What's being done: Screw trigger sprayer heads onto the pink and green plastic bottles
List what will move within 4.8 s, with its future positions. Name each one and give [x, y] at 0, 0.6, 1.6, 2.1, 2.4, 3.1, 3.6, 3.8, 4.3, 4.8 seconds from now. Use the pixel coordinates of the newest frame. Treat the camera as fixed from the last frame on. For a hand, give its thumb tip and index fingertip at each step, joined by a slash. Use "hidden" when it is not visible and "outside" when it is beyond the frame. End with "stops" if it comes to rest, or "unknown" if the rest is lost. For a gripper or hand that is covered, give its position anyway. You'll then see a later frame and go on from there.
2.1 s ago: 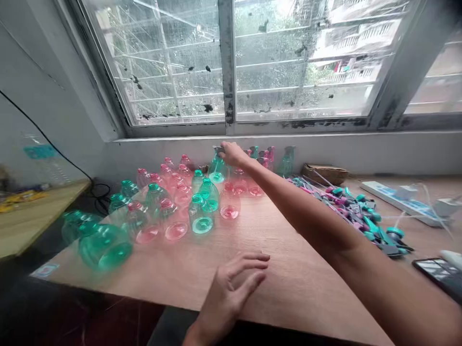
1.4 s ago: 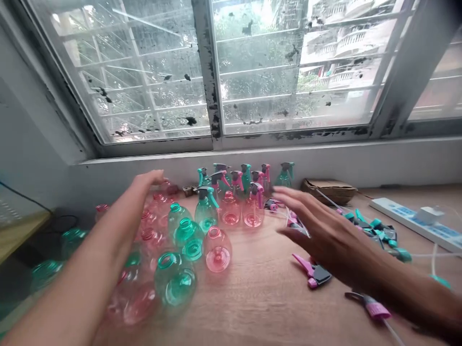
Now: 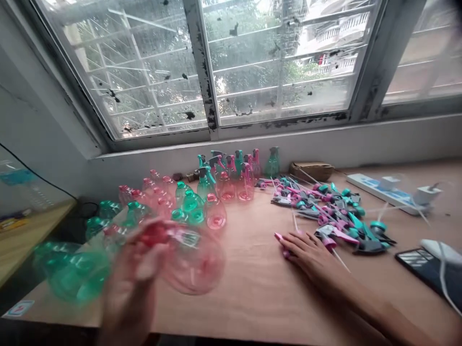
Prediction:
pink ribbed plastic bottle: [189, 258] [261, 266] [287, 281] [267, 278] [269, 288] [281, 289] [278, 294] [279, 290] stops
pink and black trigger sprayer: [290, 246] outside [341, 281] [333, 293] [345, 304] [359, 302] [359, 308] [361, 304] stops
left hand: [156, 239]/[156, 218] [277, 272]/[276, 255] [305, 283]/[301, 264] [256, 271]/[243, 242] [272, 320]/[254, 257] [270, 302]/[265, 257] [279, 319]/[260, 255] [281, 325]/[253, 251] [280, 319]/[253, 251] [280, 325]/[253, 252]
right hand: [290, 256]/[278, 238] outside [334, 267]/[319, 248] [305, 301]/[294, 262] [312, 306]/[314, 300] [322, 296]/[320, 292] [323, 305]/[320, 297] stops

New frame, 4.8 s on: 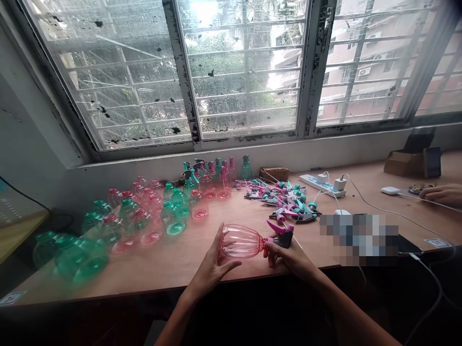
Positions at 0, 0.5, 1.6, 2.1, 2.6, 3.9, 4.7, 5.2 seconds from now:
right hand: [265, 242]/[266, 245] [266, 241]/[266, 245] [265, 241]/[266, 245] [265, 245]/[268, 252] [269, 241]/[272, 246] [271, 239]/[274, 254] [269, 242]/[271, 254] [270, 240]/[271, 246]

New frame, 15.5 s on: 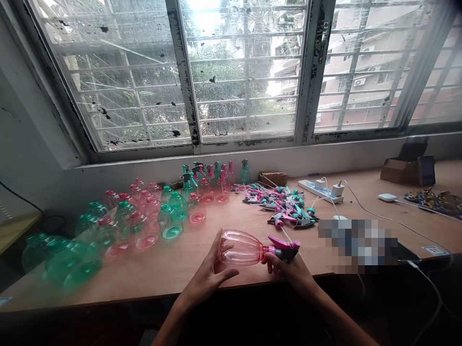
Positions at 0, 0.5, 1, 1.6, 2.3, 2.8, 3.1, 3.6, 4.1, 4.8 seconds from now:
left hand: [236, 267]/[222, 229] [235, 267]/[222, 230] [236, 267]/[225, 231] [238, 270]/[232, 237] [236, 269]/[222, 229] stops

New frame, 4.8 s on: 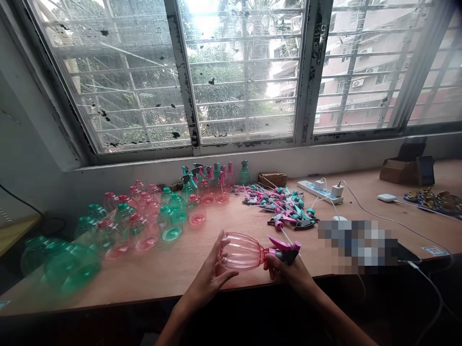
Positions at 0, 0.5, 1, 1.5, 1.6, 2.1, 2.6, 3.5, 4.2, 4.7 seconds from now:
right hand: [266, 253]/[264, 258] [266, 254]/[266, 268] [265, 255]/[266, 269] [265, 254]/[266, 260] [265, 255]/[266, 260] [264, 256]/[268, 259] [264, 256]/[267, 257] [266, 254]/[266, 257] [264, 257]/[267, 261] [264, 257]/[267, 264]

